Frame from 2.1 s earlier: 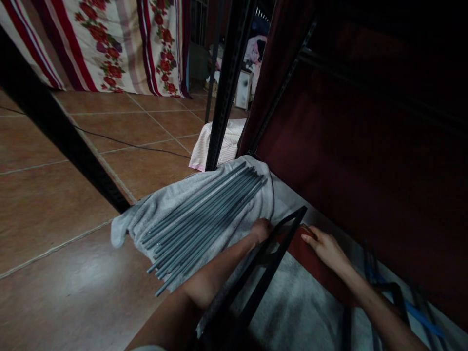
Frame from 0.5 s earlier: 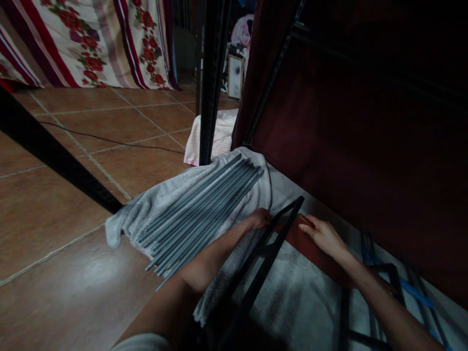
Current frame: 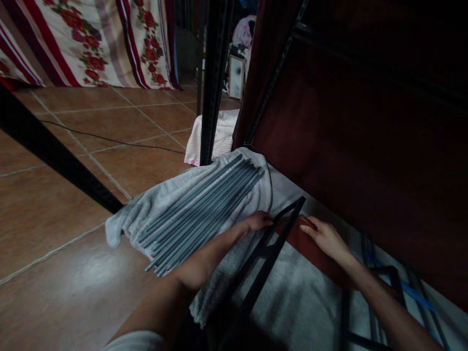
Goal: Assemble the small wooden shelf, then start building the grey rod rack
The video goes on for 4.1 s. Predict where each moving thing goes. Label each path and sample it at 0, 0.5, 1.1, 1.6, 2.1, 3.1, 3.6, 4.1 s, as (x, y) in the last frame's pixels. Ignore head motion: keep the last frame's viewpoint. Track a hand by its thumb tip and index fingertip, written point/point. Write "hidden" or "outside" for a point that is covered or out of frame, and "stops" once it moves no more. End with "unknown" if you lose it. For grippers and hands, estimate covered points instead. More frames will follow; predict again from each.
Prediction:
small wooden shelf with black metal frame: (304, 247) (305, 247) (305, 247) (305, 248) (305, 248) (306, 251) (307, 252) (315, 254)
right hand: (303, 227)/(300, 225) (303, 227)/(301, 228) (303, 227)/(300, 226) (303, 228)/(299, 226) (303, 228)/(300, 227) (301, 228)/(298, 227) (300, 227)/(298, 225) (308, 222)/(304, 214)

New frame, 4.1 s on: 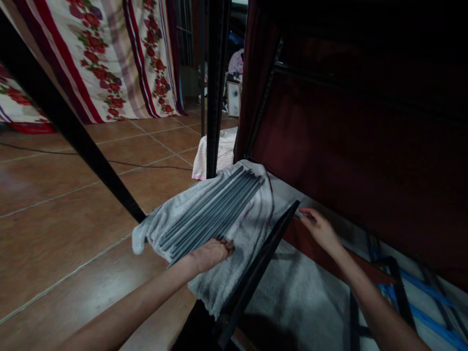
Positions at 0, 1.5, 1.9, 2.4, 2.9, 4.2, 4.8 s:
small wooden shelf with black metal frame: (311, 246) (299, 240) (300, 240) (306, 243) (313, 249) (334, 253) (332, 252)
left hand: (226, 254)/(228, 259) (280, 212)/(284, 214) (282, 212)/(287, 214) (282, 214)/(290, 214) (287, 214)/(288, 209) (294, 213)/(292, 215) (293, 207)/(292, 210)
right hand: (301, 218)/(298, 212) (296, 221)/(292, 216) (294, 220)/(290, 215) (294, 219)/(294, 218) (295, 219)/(289, 207) unknown

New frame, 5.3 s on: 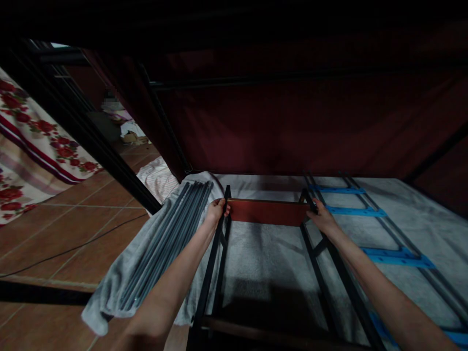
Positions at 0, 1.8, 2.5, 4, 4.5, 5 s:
right hand: (308, 210)/(312, 197) (270, 206)/(265, 203) stops

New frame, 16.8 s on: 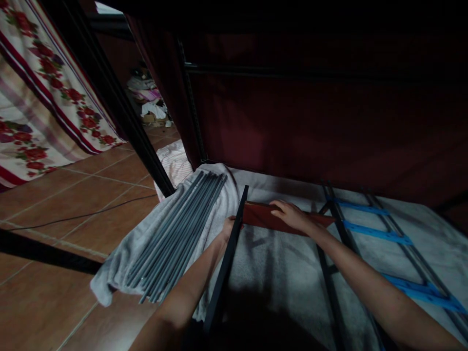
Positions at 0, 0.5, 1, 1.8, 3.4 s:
small wooden shelf with black metal frame: (278, 220) (284, 221) (285, 223) (301, 258) (326, 237)
right hand: (274, 211)/(270, 206) (348, 220)/(338, 223) (337, 225)/(335, 223) (387, 195)/(389, 199) unknown

